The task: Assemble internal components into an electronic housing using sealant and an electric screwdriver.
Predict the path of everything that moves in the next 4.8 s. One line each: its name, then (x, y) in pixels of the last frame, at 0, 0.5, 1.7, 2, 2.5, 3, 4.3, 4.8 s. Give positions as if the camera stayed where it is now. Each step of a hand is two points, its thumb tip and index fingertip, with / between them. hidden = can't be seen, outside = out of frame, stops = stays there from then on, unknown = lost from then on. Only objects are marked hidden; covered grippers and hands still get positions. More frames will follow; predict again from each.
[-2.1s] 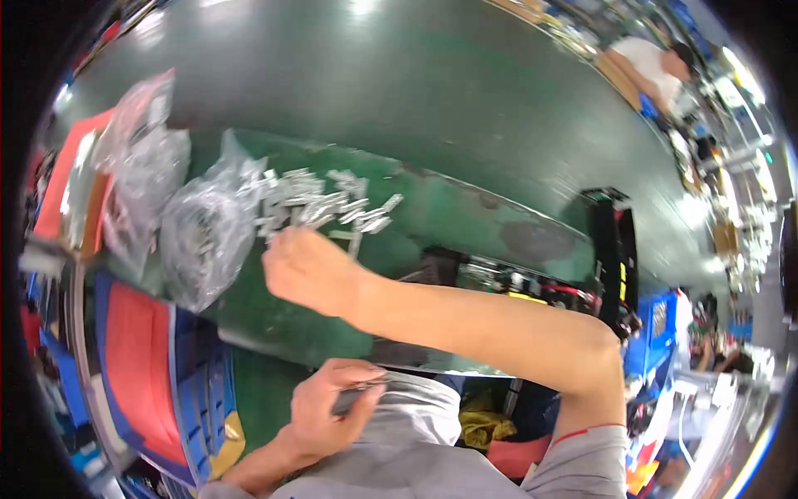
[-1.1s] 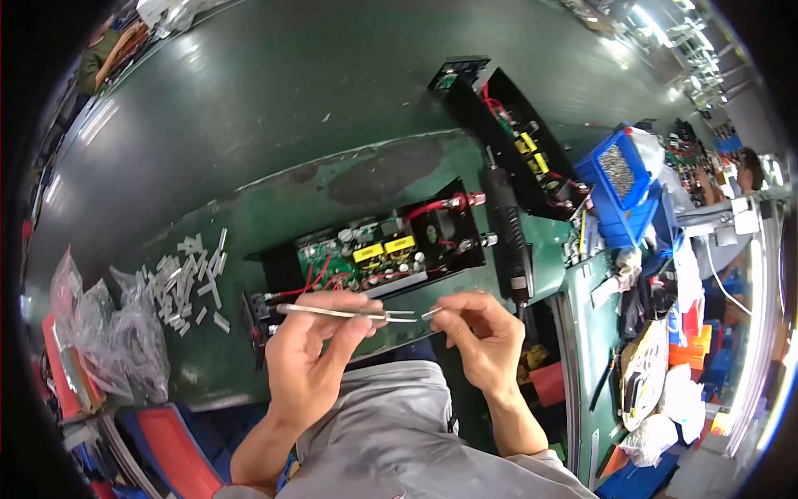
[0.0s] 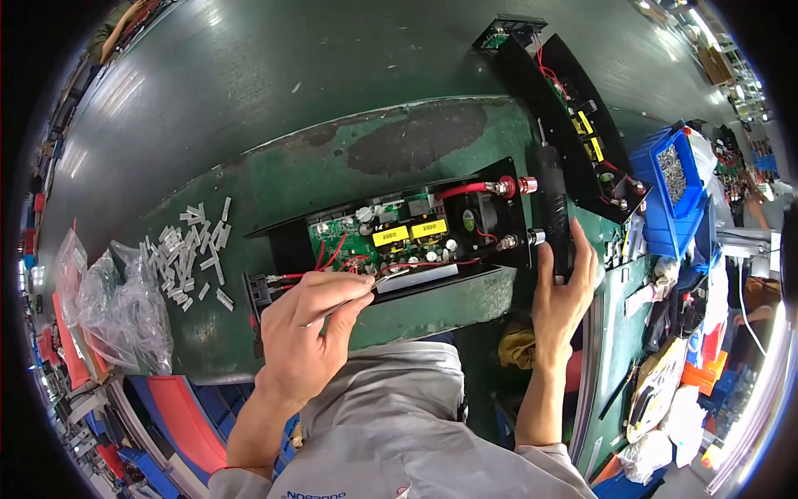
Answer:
black electric screwdriver: (554, 210) (492, 354) (449, 378) (459, 386) (456, 392) (458, 398) stops
metal tweezers: (349, 299) (368, 293) (377, 316) (377, 330) (378, 324) (359, 324) (357, 323) (355, 317)
left hand: (356, 294)/(357, 286) (386, 281)/(392, 272) (399, 294)/(403, 275) (393, 299)/(406, 276) (400, 304)/(406, 276) (397, 310)/(397, 271) (395, 307)/(395, 277) (390, 302)/(392, 273)
right hand: (548, 248)/(575, 225) (459, 404)/(472, 376) (488, 395)/(440, 404) (496, 395)/(444, 407) (496, 400)/(436, 411) (497, 392)/(434, 415) (488, 387)/(425, 429) (499, 395)/(428, 424)

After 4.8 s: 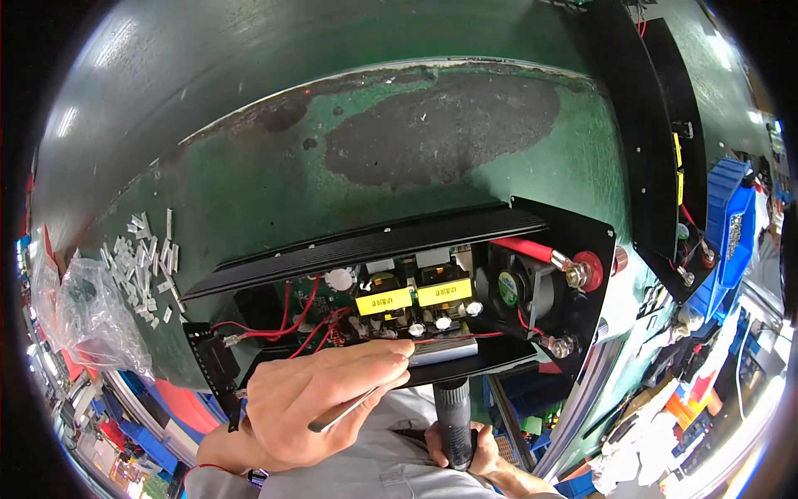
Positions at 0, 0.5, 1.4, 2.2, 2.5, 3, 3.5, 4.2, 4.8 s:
black electric screwdriver: (454, 423) (460, 424) (493, 382) (623, 263) (601, 259) (607, 282) (607, 282) (607, 282) (608, 256)
metal tweezers: (342, 410) (366, 434) (446, 359) (163, 291) (174, 312) (207, 364) (292, 454) (319, 381) (325, 394)
small metal clamp bar: hidden hidden hidden hidden hidden hidden (382, 386) (432, 364) hidden
left hand: (388, 376)/(392, 359) (389, 374)/(406, 359) (442, 377)/(430, 361) (168, 295)/(160, 287) (151, 292)/(141, 283) (253, 451)/(241, 407) (225, 465)/(288, 418) (339, 406)/(326, 366) (348, 381)/(343, 392)
right hand: (493, 427)/(416, 434) (501, 433)/(438, 422) (517, 410)/(470, 392) (606, 307)/(630, 280) (576, 328)/(605, 319) (317, 483)/(295, 484) (388, 391)/(388, 378) (442, 373)/(440, 352) (586, 293)/(631, 277)

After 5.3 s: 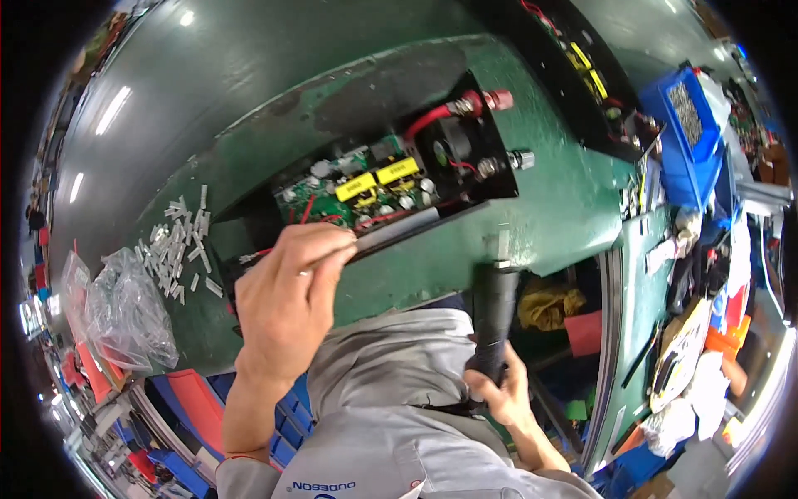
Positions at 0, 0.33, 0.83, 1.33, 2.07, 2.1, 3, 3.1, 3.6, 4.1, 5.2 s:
black inverter housing with circuit board: (368, 187) (368, 187) (368, 187) (368, 187) (368, 187) (368, 187) (368, 187) (368, 187) (368, 187) (368, 187) (375, 206)
black electric screwdriver: (494, 318) (423, 333) (425, 335) (430, 341) (443, 360) (441, 359) (437, 357) (437, 357) (433, 352) (423, 354) (539, 256)
metal tweezers: (322, 259) (317, 254) (314, 256) (319, 268) (319, 325) (317, 323) (345, 301) (348, 317) hidden hidden (331, 189)
left hand: (338, 251)/(337, 241) (337, 248)/(331, 242) (337, 251)/(330, 241) (342, 258)/(338, 243) (344, 284)/(338, 257) (344, 285)/(339, 256) (371, 289)/(346, 247) (373, 292)/(350, 248) (355, 309)/(357, 247) (350, 317)/(355, 253) (325, 180)/(268, 219)
right hand: (463, 375)/(473, 340) (442, 374)/(435, 348) (448, 371)/(437, 346) (467, 367)/(430, 369) (491, 361)/(426, 392) (488, 365)/(427, 388) (454, 389)/(435, 391) (455, 388)/(434, 390) (473, 371)/(427, 377) (462, 370)/(416, 385) (531, 297)/(542, 264)

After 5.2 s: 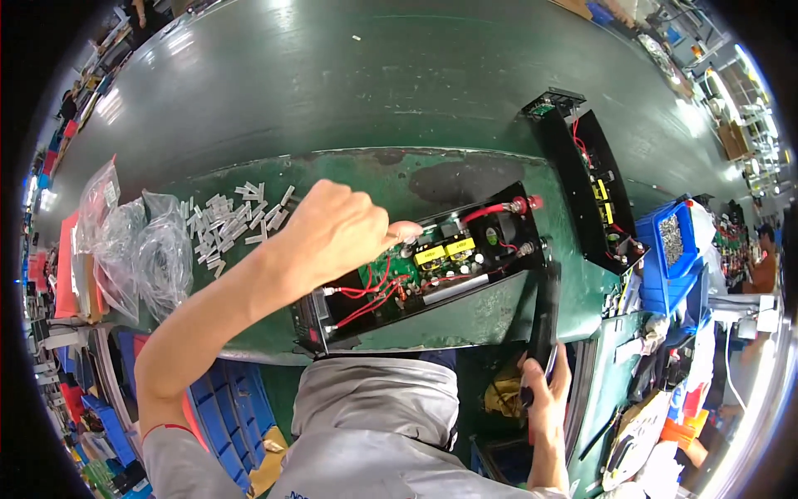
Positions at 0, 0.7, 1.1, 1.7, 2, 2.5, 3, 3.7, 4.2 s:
black inverter housing with circuit board: (424, 262) (439, 259) (397, 288) (373, 310) (388, 283) (404, 273) stops
black electric screwdriver: (542, 324) (553, 270) stops
metal tweezers: (407, 237) (394, 277) (363, 332) (328, 361) (361, 332) (421, 308) (489, 277) (457, 255) (444, 255)
left hand: (406, 229)/(344, 240) (394, 287)/(383, 267) (368, 336)/(356, 321) (342, 357)/(327, 341) (370, 336)/(354, 325) (428, 420)/(446, 313) (382, 234)/(389, 219) (389, 258)/(386, 252) (393, 254)/(390, 248)
right hand: (524, 360)/(535, 339) (508, 362)/(538, 331) (504, 341)/(516, 300) (464, 348)/(507, 278) (510, 285)/(499, 262) (388, 397)/(384, 369) (462, 278)/(464, 257) (472, 272)/(460, 245) (465, 274)/(451, 250)

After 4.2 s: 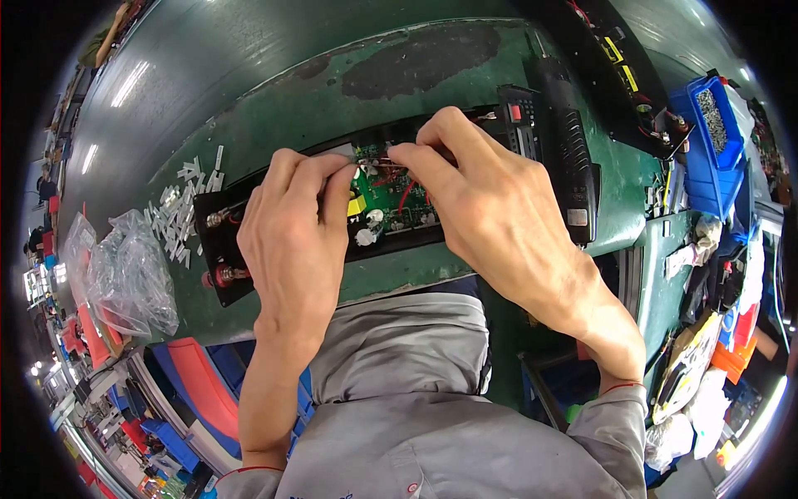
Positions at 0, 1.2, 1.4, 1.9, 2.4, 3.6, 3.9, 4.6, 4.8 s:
metal tweezers: (389, 160) (379, 159) (379, 158) (375, 155) (375, 157) (659, 309) stops
white sealant tube: (675, 259) (675, 259) (675, 259) (675, 259) (675, 259) (675, 259) (674, 267) (683, 268) (711, 306)
left hand: (341, 177)/(333, 171) (340, 176)/(331, 130) (334, 168)/(326, 126) (338, 167)/(332, 130) (337, 168)/(330, 135) (326, 161)/(319, 132) (340, 162)/(330, 132) (333, 166)/(323, 136) (345, 166)/(335, 132)
right hand: (442, 180)/(408, 150) (430, 198)/(419, 161) (429, 198)/(419, 161) (426, 182)/(399, 150) (430, 183)/(401, 153) (671, 293)/(678, 290) (678, 257)/(692, 264) (689, 277)/(687, 277) (710, 308)/(704, 300)

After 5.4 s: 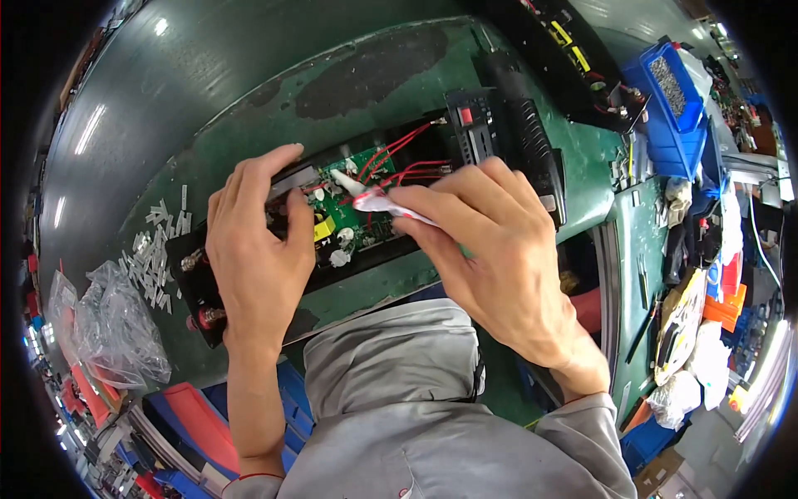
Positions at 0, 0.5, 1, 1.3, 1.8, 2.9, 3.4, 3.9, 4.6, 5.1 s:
metal tweezers: (643, 281) (643, 281) (643, 281) (643, 281) (643, 281) (643, 281) (643, 281) (643, 281) (646, 270) (344, 167)
white sealant tube: (374, 200) (353, 195) (350, 193) (351, 189) (351, 185) (356, 191) (520, 207) (676, 253) (671, 249) hidden
left hand: (289, 195)/(293, 153) (277, 198)/(288, 150) (274, 200)/(286, 151) (265, 202)/(285, 148) (271, 205)/(290, 151) (301, 193)/(297, 153) (303, 195)/(297, 154) (297, 187)/(290, 151) (305, 193)/(296, 153) (293, 195)/(287, 155)
right hand: (415, 225)/(407, 194) (405, 230)/(388, 194) (400, 228)/(384, 188) (395, 215)/(379, 185) (395, 204)/(376, 182) (399, 212)/(380, 190) (539, 229)/(562, 213) (670, 256)/(677, 250) (644, 277)/(649, 267) (410, 190)/(371, 150)

